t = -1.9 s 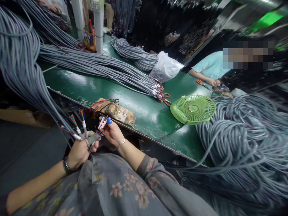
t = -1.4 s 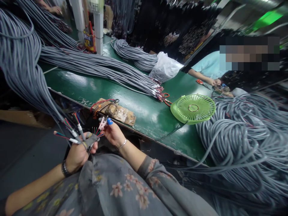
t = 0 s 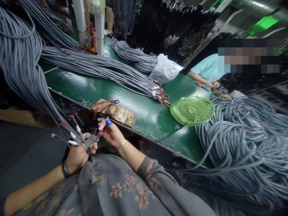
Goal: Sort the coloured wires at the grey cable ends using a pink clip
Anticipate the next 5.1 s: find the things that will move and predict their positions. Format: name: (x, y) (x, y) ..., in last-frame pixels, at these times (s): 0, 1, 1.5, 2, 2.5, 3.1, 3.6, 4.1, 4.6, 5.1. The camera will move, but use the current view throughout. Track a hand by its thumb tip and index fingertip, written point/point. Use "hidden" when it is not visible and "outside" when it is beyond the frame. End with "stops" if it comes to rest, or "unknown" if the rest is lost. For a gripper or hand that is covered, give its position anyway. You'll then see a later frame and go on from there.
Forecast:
bunch of grey cables with coloured wire ends: (76, 139) (77, 139) (79, 135) (78, 138) (81, 141) (80, 141) (80, 141) (80, 140) (84, 140) (83, 139)
right hand: (104, 116)/(98, 121) (103, 117)/(100, 124) (104, 115)/(101, 121) (106, 117)/(99, 126) (95, 137)/(100, 136) (97, 137)/(99, 137) (95, 139)/(100, 137) (106, 125)/(109, 127) (96, 137)/(102, 132) (98, 137)/(103, 132)

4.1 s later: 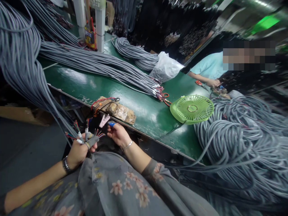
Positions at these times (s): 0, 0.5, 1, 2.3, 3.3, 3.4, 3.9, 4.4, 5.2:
bunch of grey cables with coloured wire ends: (81, 137) (84, 137) (83, 136) (79, 133) (83, 134) (83, 135) (83, 136) (78, 135) (80, 131)
left hand: (103, 137)/(96, 142) (104, 137)/(97, 142) (103, 135)/(96, 142) (103, 134)/(96, 140) (107, 137)/(99, 142) (106, 137)/(99, 143) (105, 140)/(97, 146) (100, 136)/(93, 141) (102, 131)/(95, 134)
right hand: (106, 122)/(109, 124) (96, 134)/(103, 129) (98, 134)/(104, 129) (106, 114)/(104, 125) (98, 133)/(99, 133) (98, 133)/(99, 132) (97, 134)/(100, 133) (96, 132)/(99, 134) (105, 110)/(100, 119)

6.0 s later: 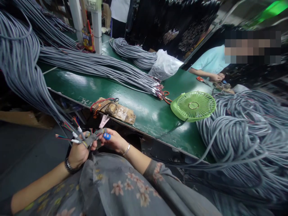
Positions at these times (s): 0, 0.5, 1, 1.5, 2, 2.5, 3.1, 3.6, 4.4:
bunch of grey cables with coloured wire ends: (77, 137) (84, 138) (81, 135) (83, 138) (80, 138) (78, 132) (80, 133) (85, 138) (76, 138)
left hand: (100, 135)/(94, 140) (105, 141)/(99, 147) (102, 135)/(96, 141) (101, 141)/(98, 146) (102, 137)/(97, 143) (101, 131)/(96, 135) (101, 133)/(97, 136) (106, 139)/(99, 146) (99, 136)/(94, 140)
right hand: (103, 135)/(99, 135) (97, 139)/(101, 136) (95, 136)/(101, 136) (92, 135)/(100, 135) (94, 133)/(101, 135) (106, 112)/(101, 121) (105, 113)/(101, 122) (98, 137)/(101, 136) (95, 144)/(101, 142)

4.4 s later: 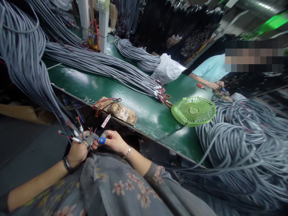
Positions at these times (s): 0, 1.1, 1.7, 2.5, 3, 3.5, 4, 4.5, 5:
bunch of grey cables with coloured wire ends: (78, 136) (80, 131) (85, 131) (79, 130) (80, 132) (88, 137) (84, 134) (81, 135) (82, 137)
left hand: (100, 135)/(95, 139) (104, 132)/(98, 136) (107, 132)/(100, 136) (101, 128)/(95, 133) (102, 132)/(96, 136) (107, 143)/(100, 148) (105, 137)/(98, 142) (103, 137)/(98, 141) (103, 139)/(96, 142)
right hand: (97, 143)/(102, 141) (104, 117)/(102, 125) (109, 109)/(101, 119) (105, 113)/(103, 120) (106, 115)/(101, 126) (95, 137)/(101, 136) (97, 135)/(102, 135) (101, 129)/(103, 130) (94, 134)/(101, 135)

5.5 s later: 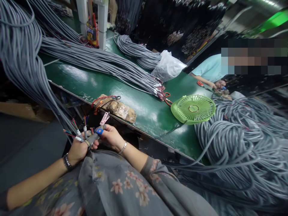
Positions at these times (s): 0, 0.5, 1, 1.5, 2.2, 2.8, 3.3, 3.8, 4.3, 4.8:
bunch of grey cables with coloured wire ends: (80, 135) (76, 131) (83, 127) (80, 132) (82, 129) (75, 132) (80, 130) (76, 131) (66, 130) (87, 150)
left hand: (101, 137)/(95, 140) (100, 134)/(95, 136) (106, 130)/(101, 133) (104, 134)/(98, 138) (107, 130)/(97, 135) (98, 131)/(92, 135) (101, 127)/(95, 132) (99, 130)/(93, 135) (89, 125)/(92, 130) (114, 153)/(115, 151)
right hand: (93, 131)/(99, 132) (107, 114)/(104, 123) (106, 109)/(99, 118) (107, 109)/(101, 119) (104, 112)/(101, 119) (106, 110)/(101, 119) (104, 111)/(102, 117) (110, 112)/(106, 120) (112, 123)/(110, 126) (114, 156)/(116, 155)

